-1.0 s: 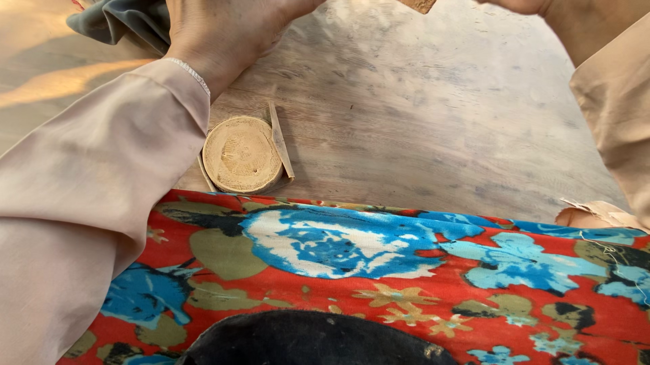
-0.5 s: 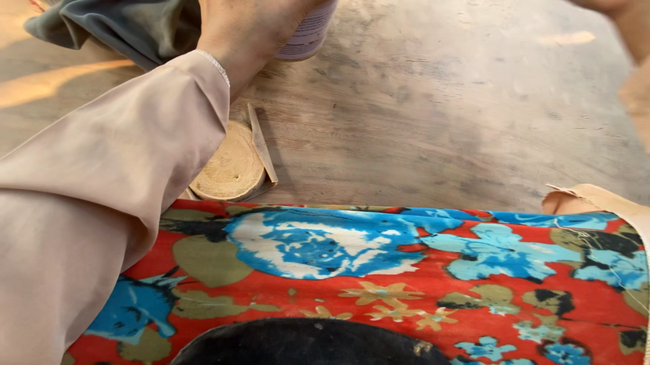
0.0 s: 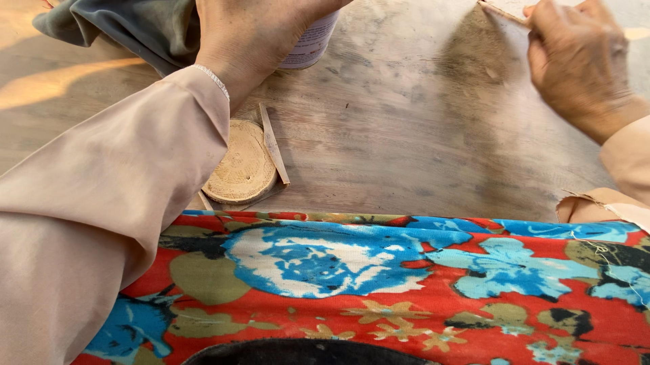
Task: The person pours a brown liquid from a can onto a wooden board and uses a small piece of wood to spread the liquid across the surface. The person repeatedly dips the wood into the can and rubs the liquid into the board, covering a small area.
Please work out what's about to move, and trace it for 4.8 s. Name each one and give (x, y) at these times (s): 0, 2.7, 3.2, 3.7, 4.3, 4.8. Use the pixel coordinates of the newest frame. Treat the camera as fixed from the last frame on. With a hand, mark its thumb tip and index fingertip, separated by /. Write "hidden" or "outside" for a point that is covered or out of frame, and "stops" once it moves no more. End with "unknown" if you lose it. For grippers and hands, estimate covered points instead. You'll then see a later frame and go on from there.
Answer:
red and white tin can: (308, 39) (306, 12) (298, 5) (295, 4) outside outside
left hand: outside (340, 42)/outside (333, 49)/outside (330, 60)/outside stops

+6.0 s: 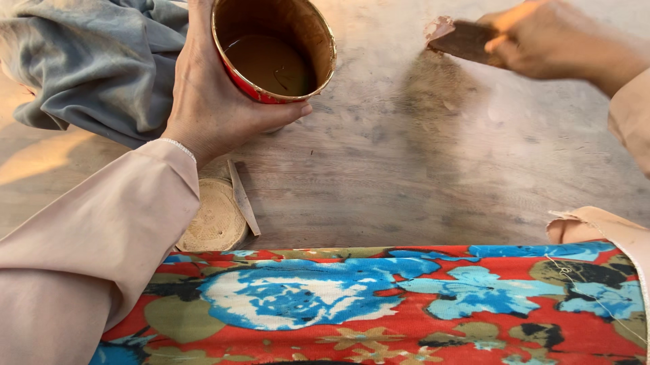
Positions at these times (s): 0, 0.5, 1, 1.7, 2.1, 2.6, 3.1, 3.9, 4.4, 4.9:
red and white tin can: (274, 55) (279, 51) (278, 52) (280, 49) (279, 51) (280, 53) (280, 49) (247, 74) stops
flat brown wooden scraper: (467, 43) (460, 35) (453, 46) (460, 49) (496, 30) (457, 52) (466, 39) (476, 24) hidden hidden
left hand: (301, 105)/(240, 2) (305, 105)/outside (307, 107)/outside (304, 102)/outside (304, 104)/(249, 5) (305, 106)/(249, 9) (301, 101)/(240, 1) (130, 77)/(133, 47) (196, 62)/(162, 7) (218, 37)/outside
right hand: (492, 41)/(492, 38) (476, 42)/(472, 36) (468, 42)/(462, 38) (478, 42)/(484, 43) (491, 35)/(492, 32) (476, 48)/(454, 43) (477, 46)/(463, 38) (486, 32)/(493, 33) (470, 50)/(476, 30) (473, 42)/(475, 24)

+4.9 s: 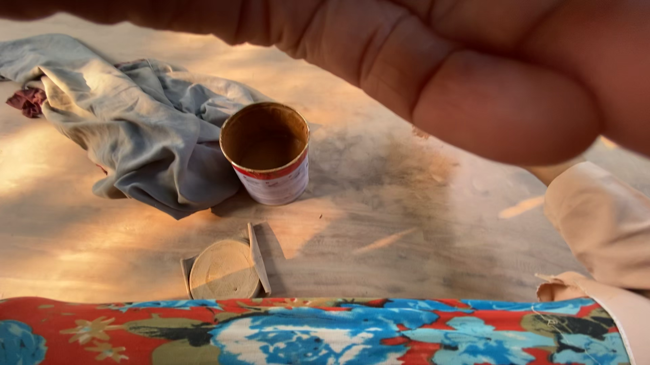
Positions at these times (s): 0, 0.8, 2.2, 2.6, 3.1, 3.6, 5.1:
red and white tin can: (267, 154) (267, 154) (268, 153) (298, 143) (322, 149) (329, 155) (350, 119)
flat brown wooden scraper: hidden (449, 118) (413, 139) (433, 112) (364, 145) (349, 148) (506, 72)
left hand: (246, 128)/(213, 75) (237, 48)/outside (290, 182)/(247, 121) (312, 184)/(276, 107) (326, 198)/(320, 104) (333, 202)/(328, 109) (375, 145)/(320, 79)
right hand: (453, 127)/(454, 113) (461, 120)/(456, 107) (410, 143)/(402, 136) (434, 111)/(424, 100) (372, 146)/(366, 135) (358, 149)/(357, 145) (524, 61)/(512, 54)

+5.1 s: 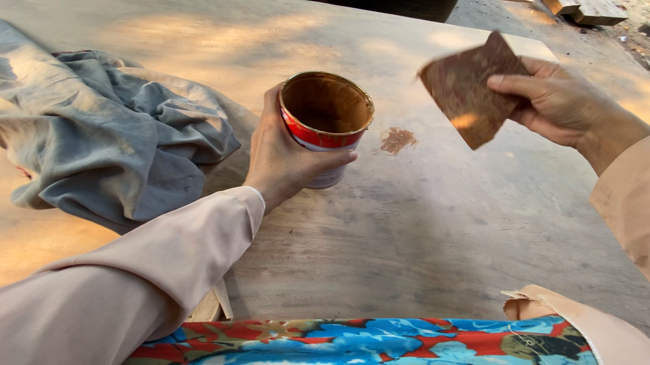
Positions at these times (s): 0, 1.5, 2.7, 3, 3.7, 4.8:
red and white tin can: (325, 127) (263, 132) (247, 115) (248, 115) stops
flat brown wooden scraper: (473, 89) (432, 140) (352, 126) (367, 114) (366, 115) (356, 121)
left hand: (350, 155)/(293, 84) (294, 159)/(234, 102) (279, 140)/(213, 83) (280, 141)/(211, 82) (281, 139)/(214, 79) (282, 141)/(219, 81)
right hand: (489, 80)/(478, 73) (438, 139)/(440, 139) (371, 133)/(373, 138) (378, 119)/(380, 118) (374, 116)/(376, 114) (372, 121)/(376, 120)

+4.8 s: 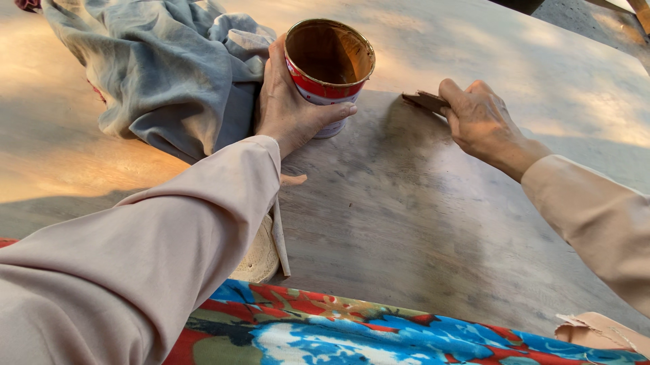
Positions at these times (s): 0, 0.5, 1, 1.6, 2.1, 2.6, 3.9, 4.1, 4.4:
flat brown wooden scraper: (428, 103) (439, 98) (439, 101) (447, 97) (429, 106) (433, 99) (427, 112) (427, 98) (424, 111)
right hand: (445, 107)/(450, 106) (454, 98)/(458, 94) (452, 106)/(457, 114) (458, 96)/(467, 98) (451, 116)/(454, 124) (447, 100)/(452, 97) (450, 118)/(446, 116) (446, 104)/(436, 105) (447, 117)/(432, 120)

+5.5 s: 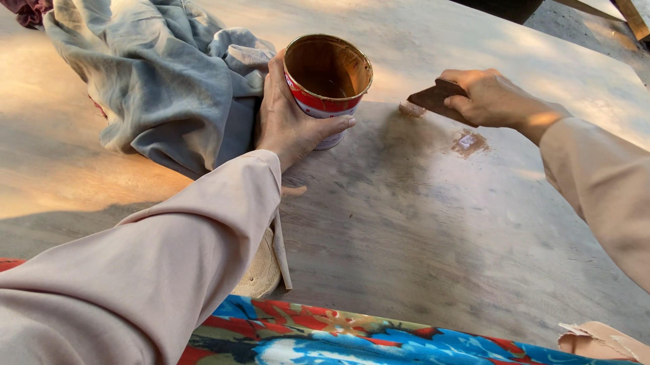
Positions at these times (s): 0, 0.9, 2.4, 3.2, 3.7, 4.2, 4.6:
red and white tin can: (327, 89) (329, 88) (329, 88) (381, 114) (355, 86) (330, 96) (424, 136)
flat brown wooden scraper: (440, 100) (443, 114) (434, 90) (397, 113) (436, 87) (424, 100) outside
left hand: (352, 122)/(300, 49) (352, 121)/(301, 47) (354, 122)/(297, 41) (374, 150)/(385, 70) (365, 134)/(334, 43) (359, 127)/(304, 51) (441, 171)/(404, 90)
right hand: (442, 103)/(434, 97) (452, 114)/(443, 107) (445, 90)/(432, 79) (415, 114)/(403, 102) (441, 80)/(450, 76) (435, 96)/(440, 77) outside

